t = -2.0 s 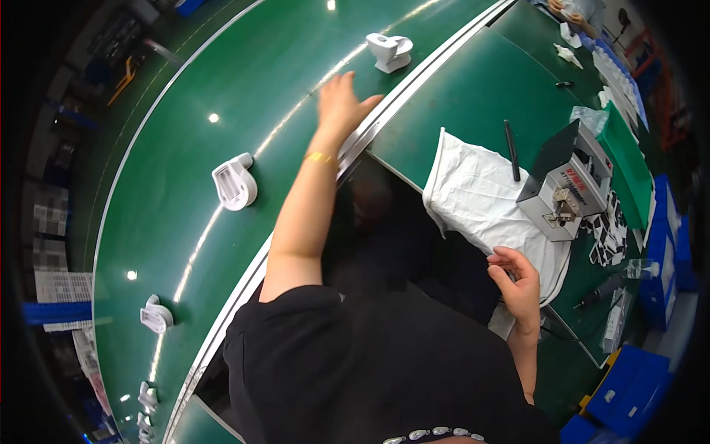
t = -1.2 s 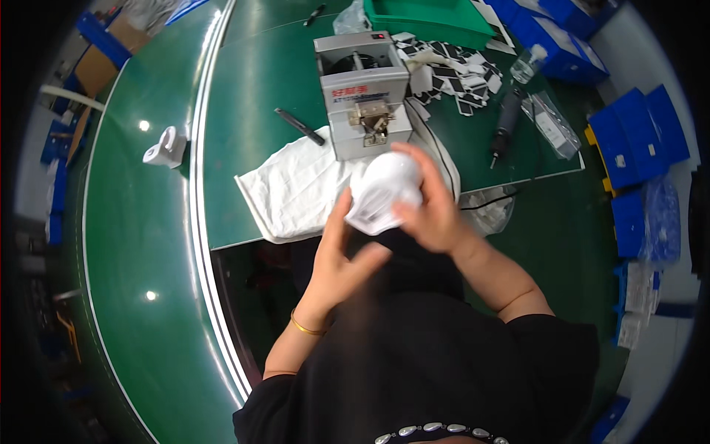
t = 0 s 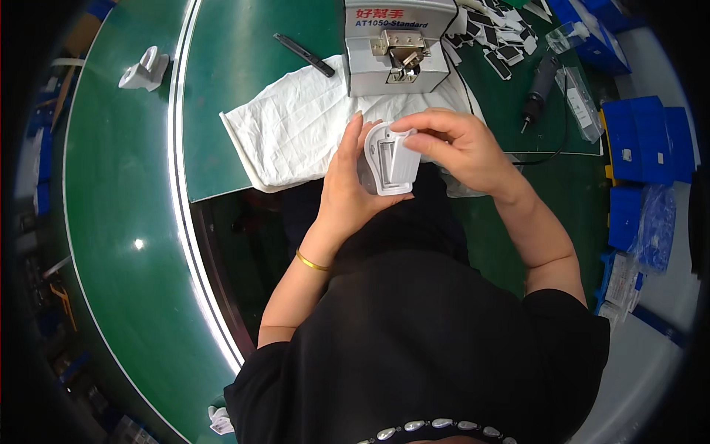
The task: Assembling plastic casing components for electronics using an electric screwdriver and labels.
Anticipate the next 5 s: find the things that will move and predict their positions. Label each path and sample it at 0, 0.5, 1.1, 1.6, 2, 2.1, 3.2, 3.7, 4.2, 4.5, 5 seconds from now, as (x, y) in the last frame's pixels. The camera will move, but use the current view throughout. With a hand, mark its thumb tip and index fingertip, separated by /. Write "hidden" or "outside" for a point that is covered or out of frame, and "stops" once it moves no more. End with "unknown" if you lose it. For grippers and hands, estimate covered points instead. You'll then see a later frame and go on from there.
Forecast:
white plastic casing: (389, 159) (390, 157) (392, 172) (387, 152) (387, 152) (387, 152) (388, 151) (389, 151) (388, 151) (389, 151) (378, 146)
dark electric screwdriver: (540, 87) (540, 87) (540, 87) (540, 87) (553, 85) (560, 80) hidden outside outside outside (572, 65)
small white battery cover: (405, 159) (395, 161) (402, 190) (388, 155) (390, 158) (390, 159) (395, 158) (397, 157) (398, 158) (396, 158) (382, 147)
left hand: (406, 195)/(356, 113) (407, 196)/(362, 112) (396, 190)/(360, 120) (404, 188)/(370, 109) (400, 189)/(382, 128) (401, 190)/(392, 135) (403, 189)/(401, 138) (405, 187)/(403, 136) (406, 188)/(404, 137) (405, 188)/(403, 137) (374, 187)/(407, 166)
right hand: (413, 146)/(399, 124) (401, 144)/(390, 118) (405, 176)/(396, 132) (523, 57)/(543, 55) (545, 73)/(536, 66) (557, 73)/(546, 56) (474, 17)/outside (414, 53)/outside (405, 54)/(413, 1) (397, 57)/(401, 6) (534, 41)/(540, 45)

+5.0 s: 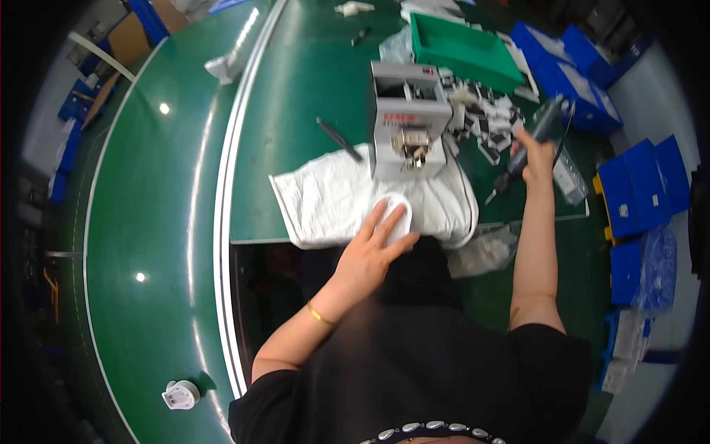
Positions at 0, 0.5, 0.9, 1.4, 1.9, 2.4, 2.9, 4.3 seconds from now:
white plastic casing: (393, 218) (291, 185) (177, 183) (229, 114) stops
white plastic casing: (181, 394) (181, 394) (181, 394) (181, 378) (364, 232) (414, 231) (405, 229) (403, 240)
dark electric screwdriver: (532, 144) (523, 171) stops
small white battery cover: hidden hidden hidden hidden hidden hidden (476, 150) (408, 250)
left hand: (386, 252)/(413, 236) (284, 203)/(269, 184) (205, 181)/(187, 181) (162, 343)/(149, 346) (305, 224)/(316, 204) (423, 261)/(402, 194) (420, 258)/(387, 194) (402, 245)/(379, 197)
right hand: (517, 127)/(522, 129) (519, 149)/(521, 153) (528, 154)/(538, 150) (493, 141)/(495, 127) (366, 264)/(380, 199) (468, 154)/(479, 143) (475, 156)/(480, 138) (413, 237)/(406, 207)

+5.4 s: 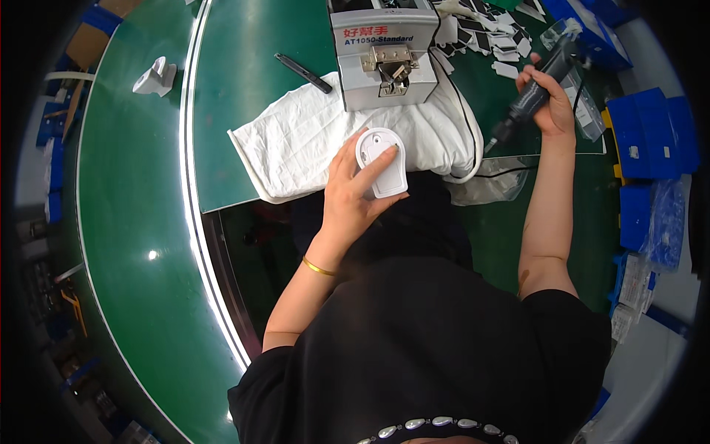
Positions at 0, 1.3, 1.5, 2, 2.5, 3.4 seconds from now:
white plastic casing: (382, 162) (381, 161) (383, 162) (388, 160) (390, 164) (365, 158)
dark electric screwdriver: (540, 87) (450, 25) (452, 40) (440, 15) (433, 16) (538, 85)
left hand: (397, 197)/(393, 151) (396, 190)/(393, 150) (398, 192)/(395, 152) (404, 192)/(399, 148) (406, 194)/(402, 151) (371, 199)/(396, 183)
right hand: (533, 72)/(527, 62) (408, 28)/outside (397, 59)/(399, 3) (384, 56)/(384, 11) (377, 62)/(380, 19) (526, 68)/(536, 69)

